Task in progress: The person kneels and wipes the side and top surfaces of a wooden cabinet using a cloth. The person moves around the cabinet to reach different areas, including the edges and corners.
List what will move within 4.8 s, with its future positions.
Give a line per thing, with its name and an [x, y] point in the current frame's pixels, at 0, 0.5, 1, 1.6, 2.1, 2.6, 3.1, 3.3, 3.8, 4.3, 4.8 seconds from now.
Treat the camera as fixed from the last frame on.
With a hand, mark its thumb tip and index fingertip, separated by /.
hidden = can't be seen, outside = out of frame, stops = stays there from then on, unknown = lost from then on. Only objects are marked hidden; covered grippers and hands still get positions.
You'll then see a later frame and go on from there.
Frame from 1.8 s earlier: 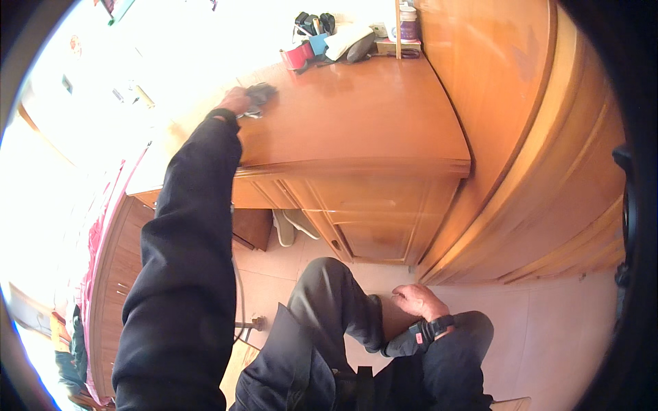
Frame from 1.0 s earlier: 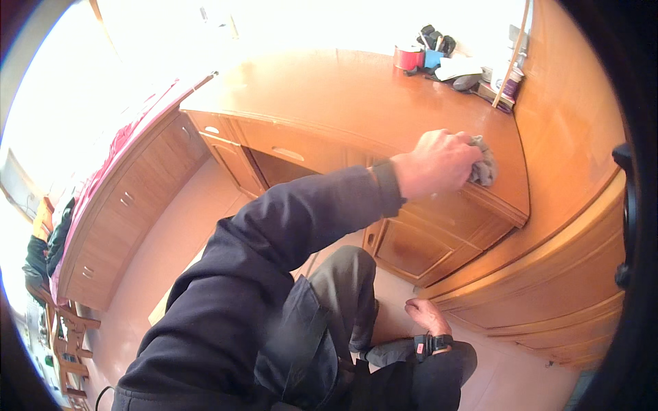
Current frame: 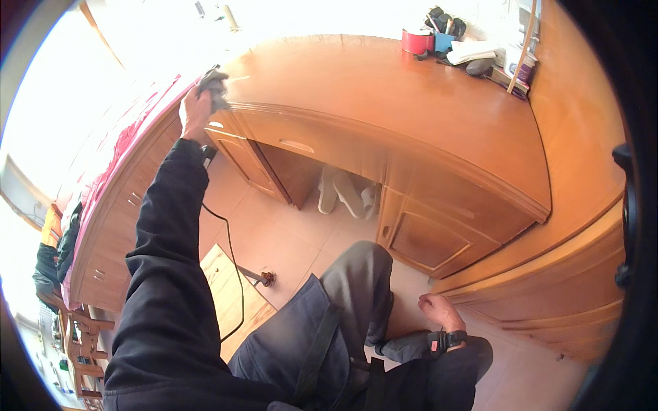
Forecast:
gray cleaning cloth: [214, 88] [201, 120] [253, 106] [381, 142] [450, 167] [348, 127] [267, 112] [242, 107] [313, 104] [475, 142] [547, 175]
left hand: [206, 92]/[211, 89] [199, 122]/[199, 118] [245, 114]/[240, 102] [352, 168]/[369, 145] [428, 179]/[438, 166] [331, 136]/[335, 119] [256, 114]/[257, 101] [234, 109]/[230, 104] [303, 113]/[307, 99] [462, 173]/[481, 159] [535, 219]/[545, 212]

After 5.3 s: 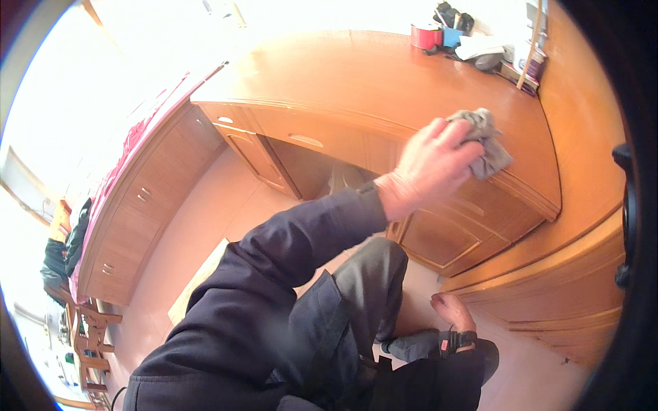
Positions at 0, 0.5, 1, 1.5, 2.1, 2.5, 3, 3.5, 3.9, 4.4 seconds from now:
gray cleaning cloth: [483, 141] [292, 89] [235, 90] [242, 134] [335, 115] [473, 267] [480, 295] [505, 285] [530, 302] [592, 322]
left hand: [462, 168]/[479, 153] [284, 106]/[287, 90] [232, 94]/[225, 92] [234, 129]/[238, 129] [319, 123]/[327, 107] [458, 263]/[471, 248] [471, 291]/[481, 275] [497, 277]/[505, 271] [522, 304]/[524, 305] [495, 282]/[494, 284]
right hand: [434, 302]/[434, 300] [433, 304]/[435, 303] [434, 303]/[434, 298] [433, 303]/[433, 300] [426, 297]/[426, 297] [436, 288]/[434, 285] [488, 299]/[499, 277] [494, 301]/[528, 288] [518, 314]/[539, 304] [583, 334]/[601, 324]

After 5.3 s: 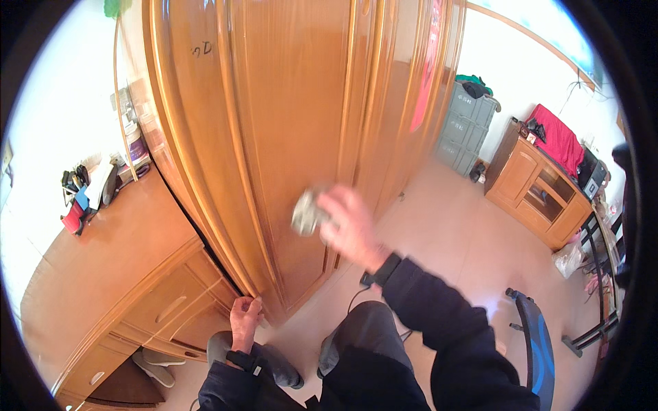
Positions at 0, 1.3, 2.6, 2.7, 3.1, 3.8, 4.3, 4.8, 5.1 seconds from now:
gray cleaning cloth: [308, 211] [368, 84] [345, 155] [345, 168] [341, 204] [288, 216] [286, 301] [287, 335] [290, 323]
right hand: [328, 222]/[322, 200] [373, 78]/[380, 58] [338, 165]/[351, 149] [335, 172]/[349, 160] [333, 209]/[341, 202] [279, 229]/[289, 211] [282, 302]/[292, 296] [282, 335]/[288, 332] [289, 323]/[290, 328]

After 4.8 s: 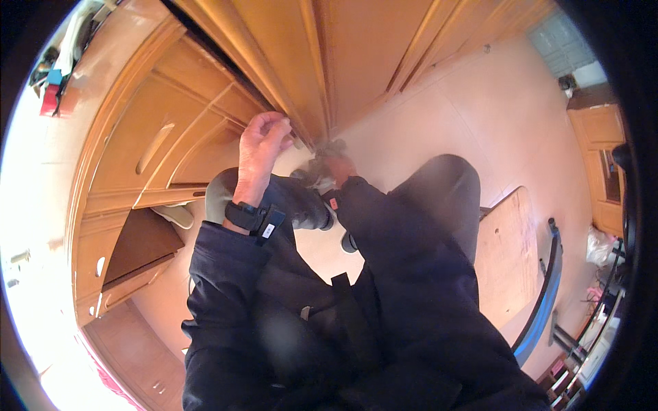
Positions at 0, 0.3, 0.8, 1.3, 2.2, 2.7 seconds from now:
gray cleaning cloth: [323, 161] [330, 147] [325, 160] [321, 152] [300, 131] [310, 165]
left hand: [284, 120]/[282, 116] [278, 121]/[274, 116] [281, 124]/[278, 119] [276, 128]/[277, 116] [263, 117]/[278, 109] [260, 120]/[265, 114]
right hand: [318, 160]/[325, 157] [328, 147]/[328, 153] [323, 159]/[323, 161] [320, 167]/[319, 152] [316, 107]/[306, 107] [318, 151]/[309, 154]

